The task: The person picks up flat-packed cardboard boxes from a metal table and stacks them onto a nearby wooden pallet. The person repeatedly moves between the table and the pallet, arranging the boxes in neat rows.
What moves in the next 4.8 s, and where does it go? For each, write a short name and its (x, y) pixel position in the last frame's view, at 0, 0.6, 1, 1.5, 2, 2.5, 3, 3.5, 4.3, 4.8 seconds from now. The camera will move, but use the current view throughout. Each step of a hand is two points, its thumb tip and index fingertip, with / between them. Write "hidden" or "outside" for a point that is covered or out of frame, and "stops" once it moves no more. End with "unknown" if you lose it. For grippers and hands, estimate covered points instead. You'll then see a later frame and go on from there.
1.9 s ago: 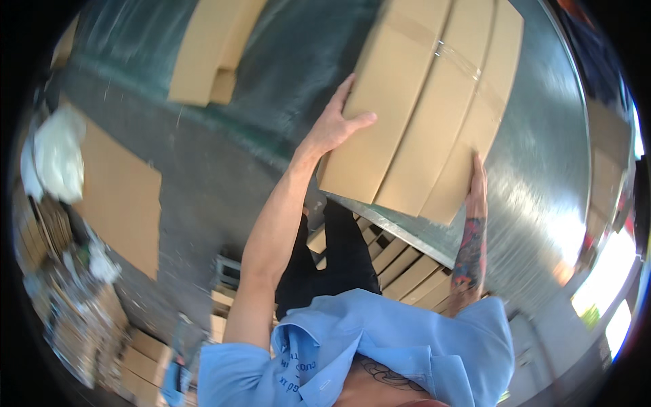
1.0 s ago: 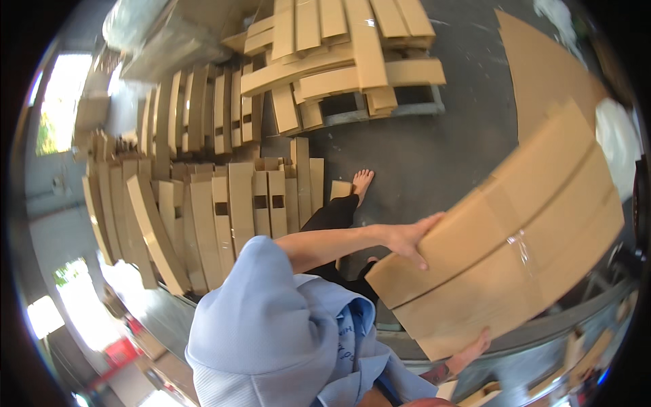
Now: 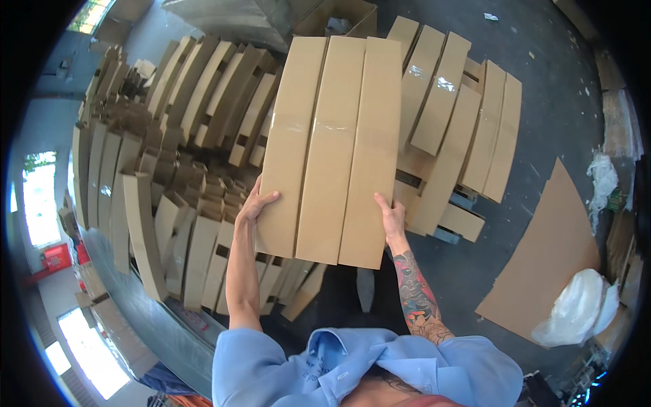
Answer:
long cardboard box: (292, 140) (322, 102) (306, 118) (332, 83) stops
long cardboard box: (333, 144) (357, 93) stops
long cardboard box: (374, 148) (414, 132) (437, 152) (360, 233) (437, 231) (461, 279) (447, 266) (416, 197) (425, 190) (425, 190)
long cardboard box: (451, 158) (451, 158) (451, 158) (451, 158) (451, 158) (452, 150) (458, 131) (471, 132) stops
left hand: (282, 194)/(275, 171) (319, 108)/(313, 101) (286, 105)/(283, 107) (299, 209)/(307, 209) (389, 219)/(393, 241) (423, 209)/(425, 212) (444, 165)/(444, 168) (404, 181)/(397, 167) (352, 206)/(339, 185) (335, 198)/(325, 184)
right hand: (379, 195)/(381, 189) (393, 151)/(400, 151) (427, 204)/(437, 194) (421, 244)/(419, 223) (446, 290)/(454, 275) (448, 309)/(444, 309) (437, 281)/(428, 276) (395, 190)/(391, 186) (388, 215)/(398, 218) (409, 291)/(413, 289)

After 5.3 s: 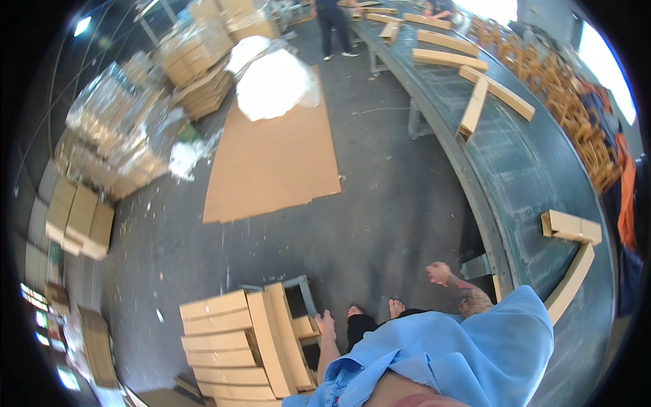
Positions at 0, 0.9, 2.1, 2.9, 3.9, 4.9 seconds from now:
long cardboard box: (473, 107) (473, 107) (476, 115) (477, 120) (500, 155) (488, 158)
long cardboard box: (572, 227) (572, 227) (572, 227) (572, 227) (572, 227) (507, 174)
long cardboard box: (572, 280) (572, 280) (544, 181) (519, 151) (528, 178) (525, 183)
left hand: (328, 305)/(322, 307) (395, 164)/(389, 166) (462, 135)/(448, 127) (478, 150)/(464, 140) (501, 198)/(489, 184) (490, 182)/(476, 171)
right hand: (430, 263)/(429, 268) (490, 317)/(492, 322) (537, 240)/(549, 227) (488, 160)/(490, 149) (525, 188)/(537, 186) (527, 190)/(535, 193)

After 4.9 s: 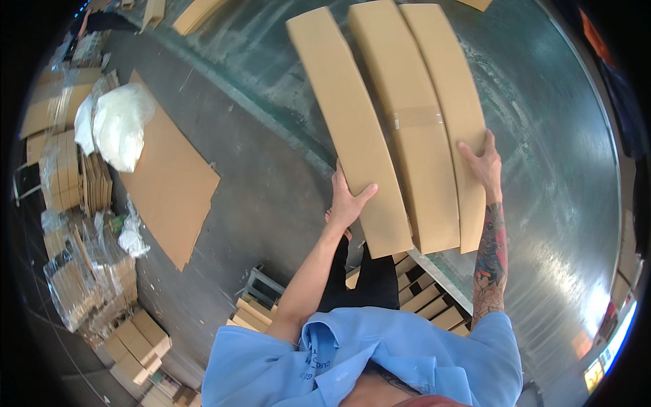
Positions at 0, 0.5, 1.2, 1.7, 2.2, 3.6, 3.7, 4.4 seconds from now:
long cardboard box: (352, 127) (335, 134) (200, 280) (223, 345) (230, 355) (233, 364) stops
long cardboard box: (412, 122) (397, 123) (226, 200) (215, 311) (239, 332) (231, 341) stops
long cardboard box: (458, 120) (430, 113) (188, 226) (187, 325) (217, 338) (236, 349) stops
left hand: (368, 185)/(340, 160) (357, 180)/(331, 163) (219, 285)/(223, 272) (226, 351)/(233, 348) (238, 368)/(239, 364) (264, 344)/(276, 354) (260, 341)/(273, 352) (258, 335)/(274, 347)
right hand: (462, 144)/(485, 131) (458, 150)/(463, 124) (200, 220)/(195, 196) (190, 314)/(185, 302) (233, 339)/(233, 330) (243, 352)/(244, 342) stops

